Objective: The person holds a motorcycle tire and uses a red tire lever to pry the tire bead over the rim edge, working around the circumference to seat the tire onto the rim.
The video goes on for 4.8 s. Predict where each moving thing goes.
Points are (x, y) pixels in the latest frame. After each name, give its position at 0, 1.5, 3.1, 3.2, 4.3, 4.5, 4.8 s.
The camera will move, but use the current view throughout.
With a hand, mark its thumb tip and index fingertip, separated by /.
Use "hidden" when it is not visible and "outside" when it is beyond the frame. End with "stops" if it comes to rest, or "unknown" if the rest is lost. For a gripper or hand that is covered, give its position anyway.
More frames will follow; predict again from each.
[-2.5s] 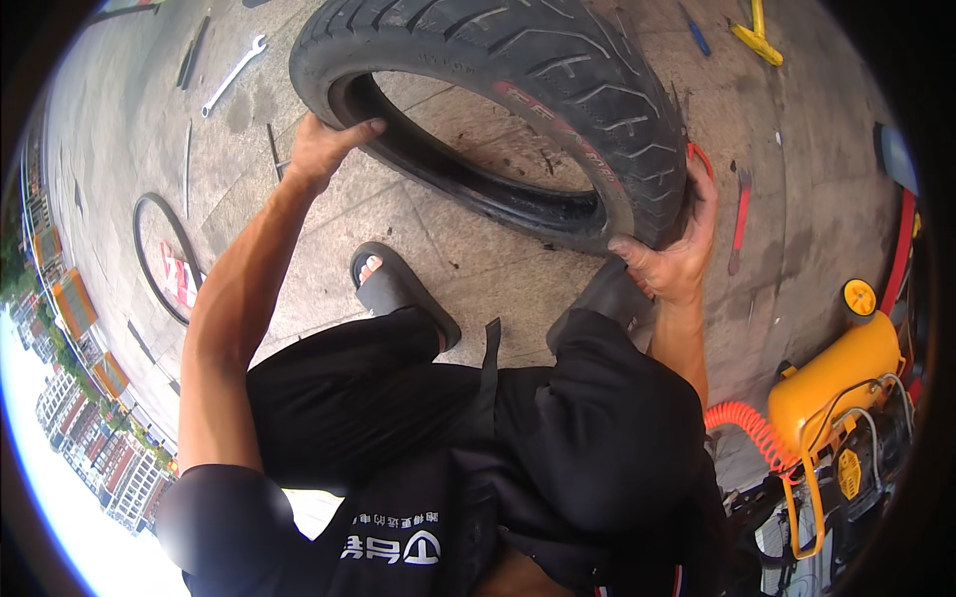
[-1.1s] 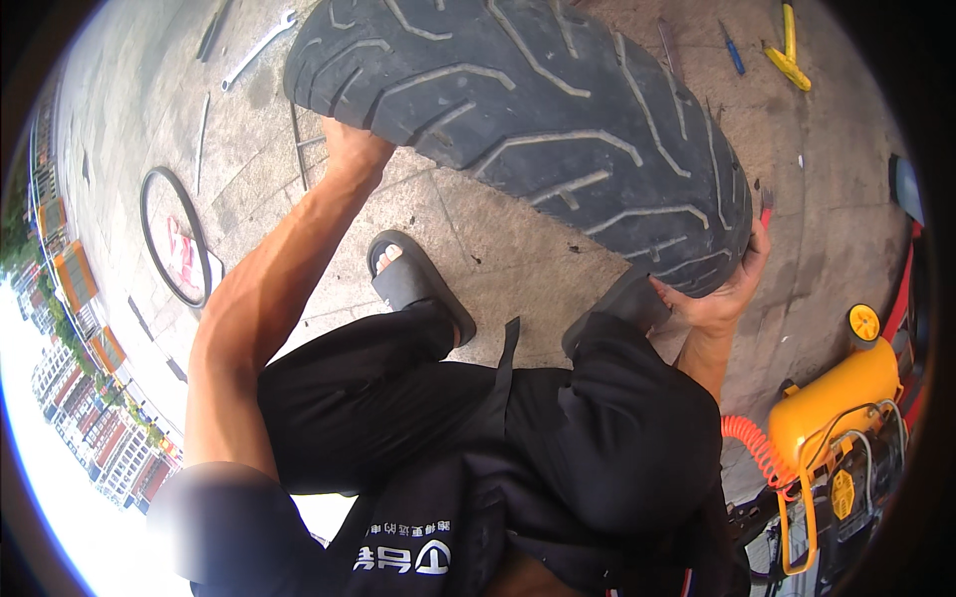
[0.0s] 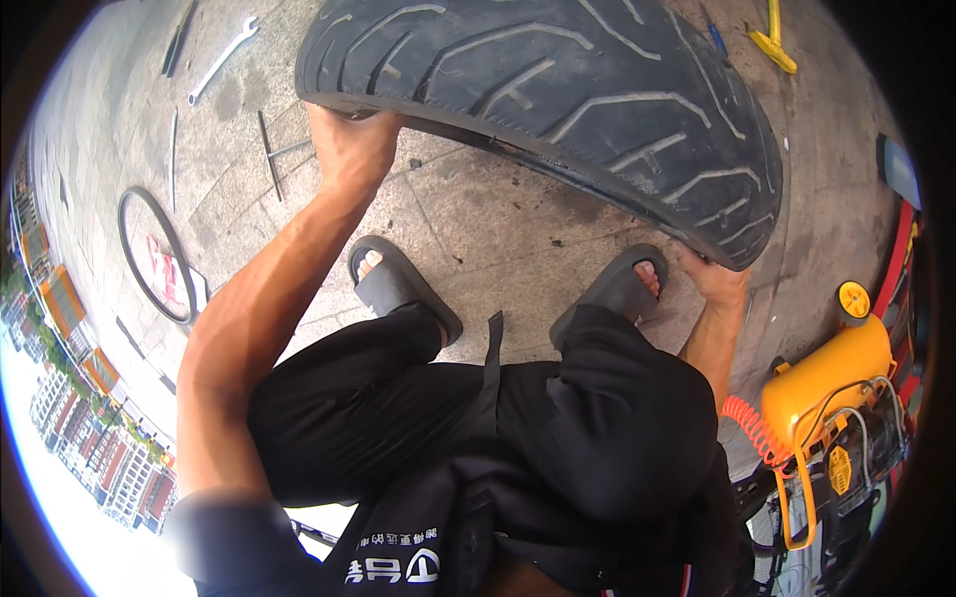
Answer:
black motorcycle tire: (545, 112) (568, 125) (510, 121) (508, 124) (528, 132) stops
left hand: (406, 94)/(358, 65) (420, 84)/(389, 85) (380, 67)/(377, 52) (381, 70)/(377, 52) (424, 101)/(390, 53) stops
right hand: (670, 251)/(709, 194) (754, 175)/(718, 148) (636, 201)/(654, 182) (630, 206)/(646, 183) (529, 29)/(519, 28) (540, 29)/(528, 27) (538, 29)/(524, 27)

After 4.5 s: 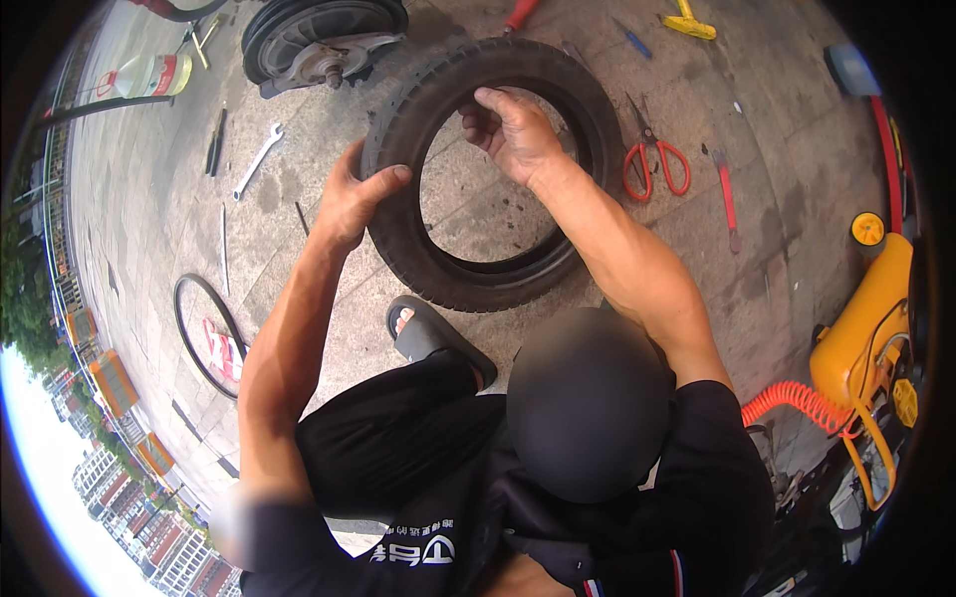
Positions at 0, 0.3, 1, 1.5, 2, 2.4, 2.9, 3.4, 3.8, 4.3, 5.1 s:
black motorcycle tire: (493, 175) (492, 173) (493, 175) (497, 173) (496, 187) (444, 70) (411, 122) (414, 137) (415, 139) (420, 122) (419, 113)
red-handled tire lever: (727, 199) (727, 199) (727, 199) (727, 199) (727, 199) (727, 199) (727, 199) (727, 199) (727, 199) (727, 199) (528, 168)
left hand: (407, 168)/(384, 139) (405, 169)/(382, 138) (408, 175)/(377, 143) (409, 151)/(379, 130) (482, 154)/(440, 72) (397, 164)/(332, 111) (372, 215)/(315, 159) (389, 230)/(326, 170) (394, 231)/(327, 169) (382, 228)/(331, 172) (404, 213)/(334, 156)
right hand: (478, 94)/(471, 96) (477, 95)/(468, 96) (461, 100)/(456, 102) (469, 103)/(457, 103) (384, 208)/(386, 189) (446, 186)/(444, 146) (457, 205)/(455, 188) (440, 206)/(442, 198) (458, 178)/(458, 173) (654, 156)/(669, 144) (541, 179)/(536, 159)

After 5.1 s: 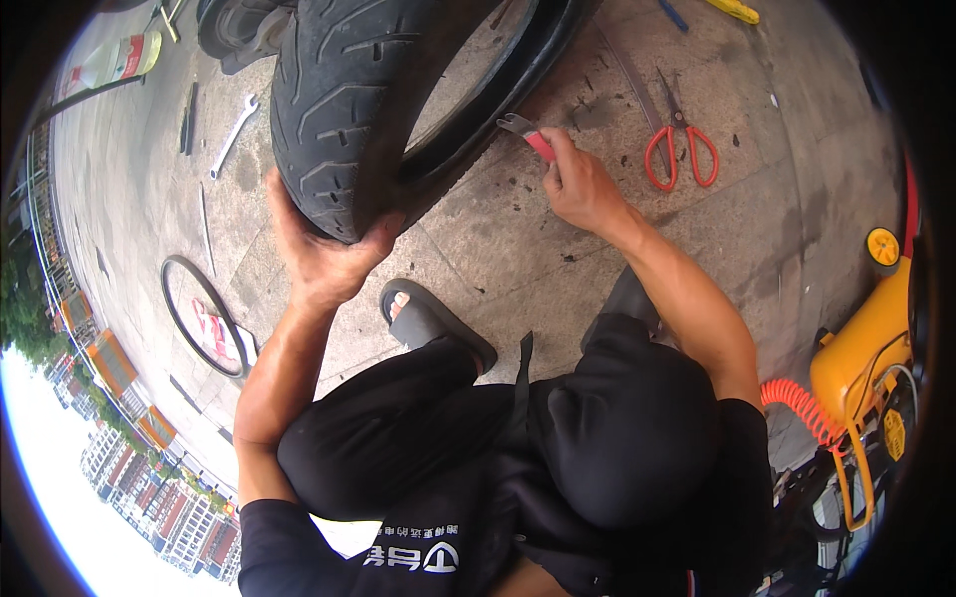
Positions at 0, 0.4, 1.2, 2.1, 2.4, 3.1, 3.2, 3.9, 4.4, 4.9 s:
black motorcycle tire: (411, 90) (404, 118) (413, 125) (392, 125) (392, 126) (394, 117) (393, 123) (401, 112) (450, 74) (449, 71)
red-handled tire lever: (541, 146) (509, 142) (499, 151) (496, 171) (495, 157) (474, 178) (481, 169) (493, 149) hidden hidden
left hand: (395, 218)/(305, 148) (413, 237)/(318, 166) (424, 234)/(327, 164) (407, 214)/(308, 156) (411, 223)/(306, 161) (409, 228)/(302, 167) (412, 231)/(305, 169) (423, 232)/(324, 172) (452, 211)/(366, 148) (452, 206)/(366, 145)
right hand: (555, 159)/(550, 135) (513, 151)/(523, 147) (508, 163)/(516, 154) (495, 184)/(501, 179) (495, 169)/(501, 167) (483, 187)/(489, 183) (479, 187)/(485, 183) (502, 164)/(502, 148) (495, 175)/(487, 154) (518, 177)/(510, 160)

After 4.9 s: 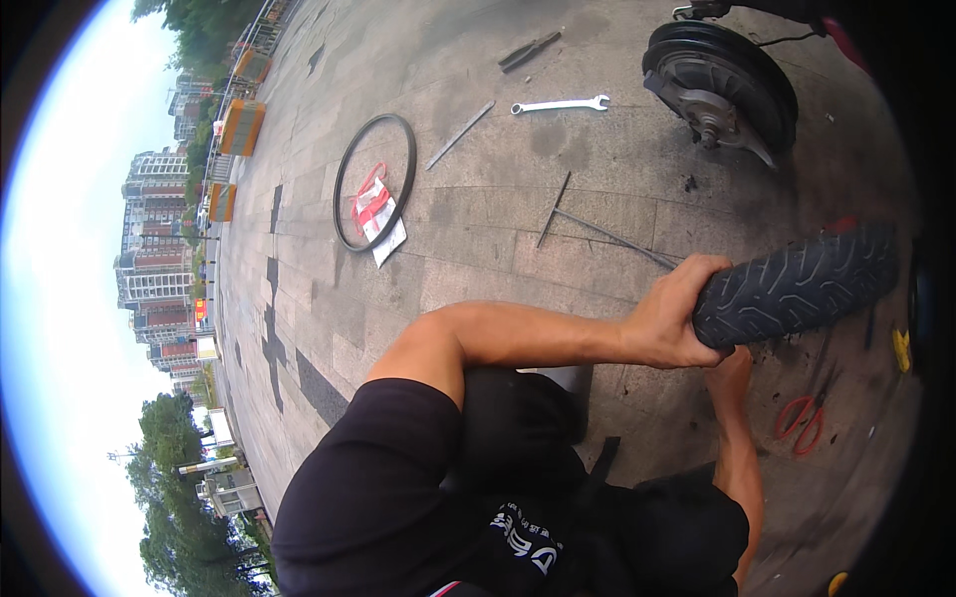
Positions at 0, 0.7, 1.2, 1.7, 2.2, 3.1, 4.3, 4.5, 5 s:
black motorcycle tire: (796, 287) (767, 269) (752, 276) (750, 280) (752, 286) (744, 291) (743, 267) stops
red-handled tire lever: hidden (736, 316) (724, 312) (728, 311) (718, 308) (719, 303) (722, 316) stops
left hand: (723, 345)/(728, 267) (701, 339)/(703, 252) (699, 339)/(699, 237) (703, 341)/(709, 249) (703, 345)/(716, 264) (702, 341)/(718, 259) (712, 317)/(707, 221) (713, 312)/(707, 214) (716, 317)/(706, 227)
right hand: (715, 345)/(718, 329) (721, 334)/(731, 323) (715, 331)/(724, 320) (724, 328)/(734, 319) (721, 328)/(729, 314) (727, 325)/(728, 318) (717, 327)/(725, 325) stops

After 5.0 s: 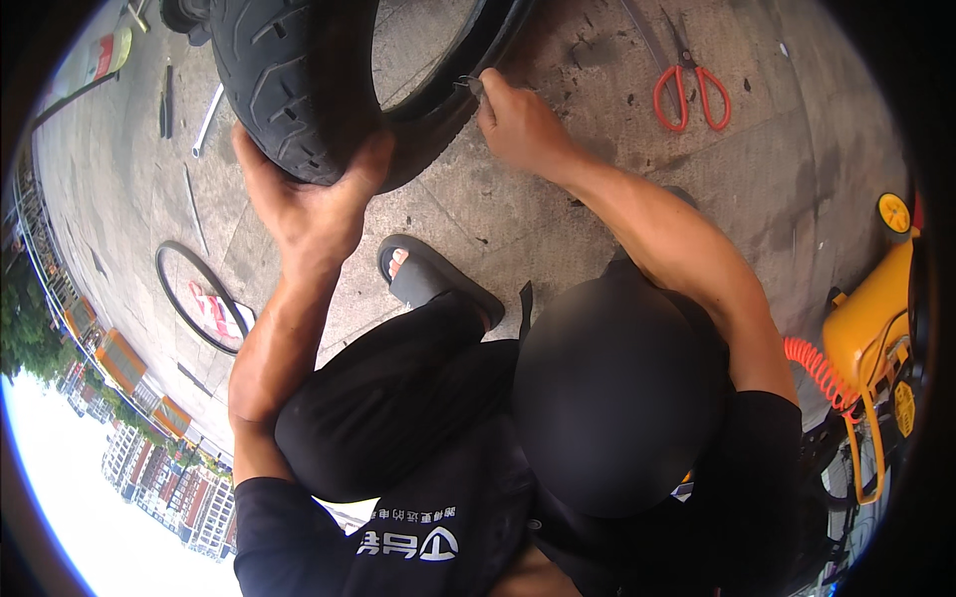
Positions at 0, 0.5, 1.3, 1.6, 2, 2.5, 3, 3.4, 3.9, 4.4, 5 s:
black motorcycle tire: (358, 72) (364, 74) (366, 66) (367, 69) (371, 74) (377, 71) (377, 80) (366, 73) (351, 72) (368, 68) (374, 70)
red-handled tire lever: (476, 87) (463, 100) (440, 124) (489, 63) (461, 93) (489, 61) (485, 64) (496, 56) (495, 66) (477, 77) (449, 101)
left hand: (386, 139)/(281, 93) (393, 156)/(281, 103) (398, 172)/(279, 114) (408, 174)/(281, 112) (386, 178)/(274, 113) (409, 170)/(284, 101) (409, 169)/(306, 101) (398, 153)/(284, 91) (361, 130)/(272, 75) (399, 144)/(287, 74) (404, 151)/(285, 73)
right hand: (479, 114)/(487, 101) (471, 121)/(479, 114) (458, 138)/(465, 127) (504, 86)/(507, 76) (496, 95)/(497, 87) (505, 82)/(508, 73) (505, 80)/(507, 69) (504, 80)/(509, 69) (497, 94)/(505, 83) (504, 83)/(507, 74) (478, 115)/(480, 99)

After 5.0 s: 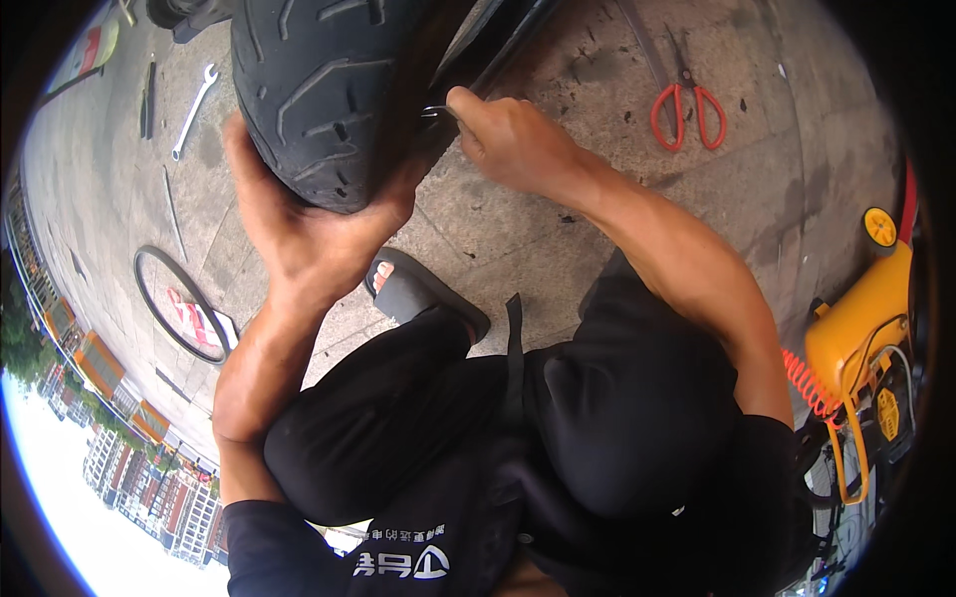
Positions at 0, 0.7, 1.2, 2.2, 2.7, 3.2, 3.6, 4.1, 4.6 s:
black motorcycle tire: (376, 82) (386, 63) (399, 54) (416, 60) (409, 38) (372, 13) outside outside outside
red-handled tire lever: (444, 112) (521, 22) outside hidden hidden hidden outside outside outside
left hand: (405, 173)/(277, 80) (422, 145)/(293, 48) (466, 131)/(317, 21) (478, 107)/outside (462, 104)/outside (360, 42)/outside outside outside outside
right hand: (473, 129)/(476, 112) (539, 48)/(537, 31) (568, 15)/outside (562, 10)/(570, 14) outside/(580, 14) outside outside outside outside

